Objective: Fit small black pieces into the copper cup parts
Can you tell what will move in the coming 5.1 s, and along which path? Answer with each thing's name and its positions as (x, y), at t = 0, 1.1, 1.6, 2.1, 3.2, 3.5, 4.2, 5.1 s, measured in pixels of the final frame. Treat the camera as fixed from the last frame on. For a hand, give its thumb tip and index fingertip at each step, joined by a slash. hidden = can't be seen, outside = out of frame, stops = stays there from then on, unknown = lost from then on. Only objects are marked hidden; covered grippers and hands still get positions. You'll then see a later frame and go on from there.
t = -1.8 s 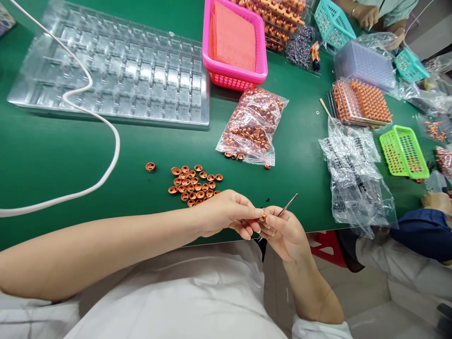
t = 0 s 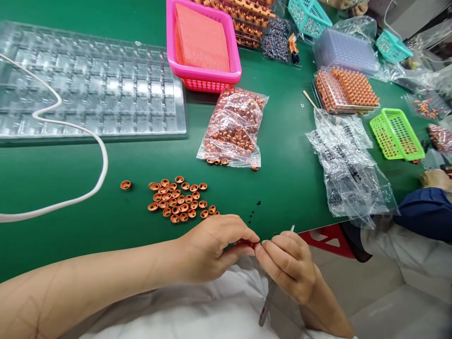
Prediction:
metal tweezers: (275, 280) (276, 290) (280, 266) (291, 246) (306, 229) (299, 223) (290, 219) (291, 221)
left hand: (253, 248)/(260, 247) (250, 250)/(258, 256) (252, 244)/(256, 245) (204, 207)/(202, 212) (249, 179)/(248, 181) (238, 203)/(242, 206) (237, 203)/(244, 205) (235, 201)/(241, 204)
right hand: (270, 262)/(255, 253) (268, 277)/(253, 265) (270, 258)/(258, 251) (273, 228)/(273, 226) (320, 227)/(291, 216) (293, 219)/(282, 214) (279, 213)/(276, 209) (279, 215)/(276, 211)

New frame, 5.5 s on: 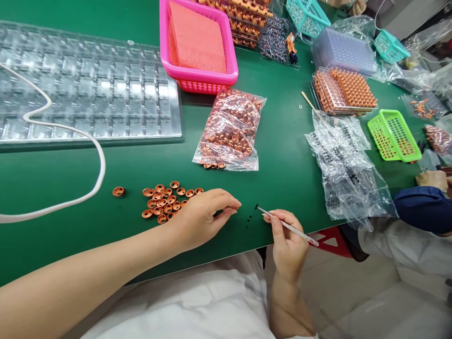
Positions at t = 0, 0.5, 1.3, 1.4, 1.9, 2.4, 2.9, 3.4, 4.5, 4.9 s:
metal tweezers: (288, 226) (284, 233) (284, 249) (282, 249) (281, 249) (286, 247) (285, 246) (289, 252) (282, 254) (283, 254)
copper cup part: (230, 209) (235, 205) (239, 221) (238, 220) (240, 222) (243, 221) (241, 225) (241, 222) stops
left hand: (232, 206)/(239, 209) (232, 207)/(239, 208) (239, 224)/(241, 222) (239, 223)/(243, 222) (240, 226)/(249, 220) (243, 224)/(247, 221) (242, 231)/(244, 225) stops
right hand: (274, 219)/(272, 216) (268, 224)/(269, 220) (264, 240)/(265, 237) (262, 241)/(263, 237) (260, 239)/(260, 236) (263, 238)/(264, 236) (263, 238)/(263, 237) (267, 241)/(268, 239) (260, 244)/(261, 239) (260, 243)/(261, 241)

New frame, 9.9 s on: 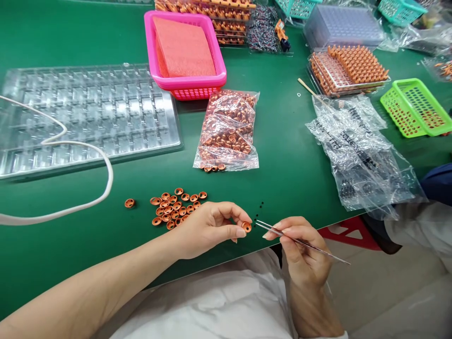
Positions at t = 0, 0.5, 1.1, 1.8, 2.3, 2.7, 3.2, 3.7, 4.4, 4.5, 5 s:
metal tweezers: (302, 242) (299, 252) (294, 251) (289, 248) (297, 240) (298, 241) (302, 222) (296, 220) (296, 222) (295, 222) (302, 233)
left hand: (249, 235)/(248, 226) (249, 234)/(249, 226) (248, 229)/(250, 227) (242, 225)/(245, 225) (220, 195)/(220, 197) (222, 169)/(223, 171) (238, 205)/(241, 206) (240, 207)/(245, 206) (241, 208)/(245, 206) (242, 209)/(246, 206) (243, 214)/(246, 213)
right hand: (285, 239)/(286, 235) (279, 249)/(278, 244) (271, 243)/(270, 241) (269, 242)/(267, 239) (275, 234)/(274, 232) (277, 235)/(277, 232) (284, 217)/(284, 212) (279, 213)/(279, 210) (279, 215)/(277, 212) (278, 215)/(277, 212) (282, 223)/(284, 225)

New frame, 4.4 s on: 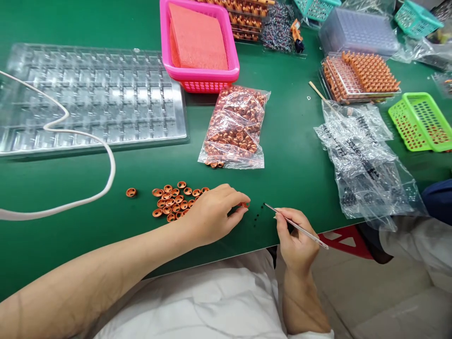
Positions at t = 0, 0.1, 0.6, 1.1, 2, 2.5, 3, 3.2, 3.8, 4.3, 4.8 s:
metal tweezers: (297, 226) (296, 226) (303, 237) (291, 238) (297, 243) (294, 243) (292, 244) (291, 248) (289, 252) (294, 257) (304, 254)
copper cup part: (243, 205) (243, 206) (246, 210) (248, 214) (251, 218) (250, 217) (250, 217) (250, 217) (248, 217) (252, 218) (253, 220)
left hand: (243, 207)/(247, 206) (244, 208)/(248, 206) (245, 213)/(248, 213) (250, 219)/(256, 213) (252, 222)/(255, 220) (253, 221)/(256, 218) (253, 221)/(254, 218) (252, 221)/(254, 218) (248, 219)/(252, 220) (253, 222)/(256, 220) (255, 225)/(256, 221)
right hand: (279, 217)/(278, 214) (279, 217)/(279, 214) (284, 226)/(286, 228) (269, 228)/(271, 228) (274, 232)/(277, 232) (270, 233)/(272, 231) (268, 234)/(271, 231) (267, 236)/(269, 234) (264, 237)/(263, 233) (269, 240)/(271, 236) (278, 238)/(282, 238)

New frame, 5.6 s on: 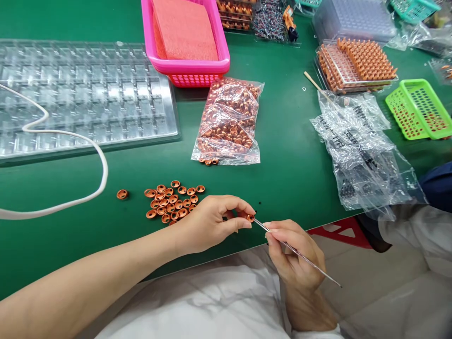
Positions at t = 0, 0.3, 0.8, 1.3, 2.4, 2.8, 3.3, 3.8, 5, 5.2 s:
metal tweezers: (297, 252) (298, 248) (297, 253) (295, 253) (298, 257) (297, 256) (291, 258) (316, 234) (302, 222) (302, 222)
left hand: (252, 222)/(254, 219) (252, 221)/(256, 220) (249, 221)/(255, 222) (246, 220)/(253, 223) (249, 219)/(254, 219) (249, 219)/(254, 220) (246, 218)/(253, 222) (260, 229)/(255, 221) (222, 191)/(220, 192) (210, 166)/(212, 164)
right hand: (269, 237)/(270, 236) (271, 235)/(271, 234) (269, 238)/(268, 238) (267, 239)/(266, 236) (271, 241)/(274, 239) (270, 240)/(271, 238) (269, 241)/(264, 240) (293, 225)/(298, 225) (283, 216)/(285, 214) (282, 217)/(284, 214)

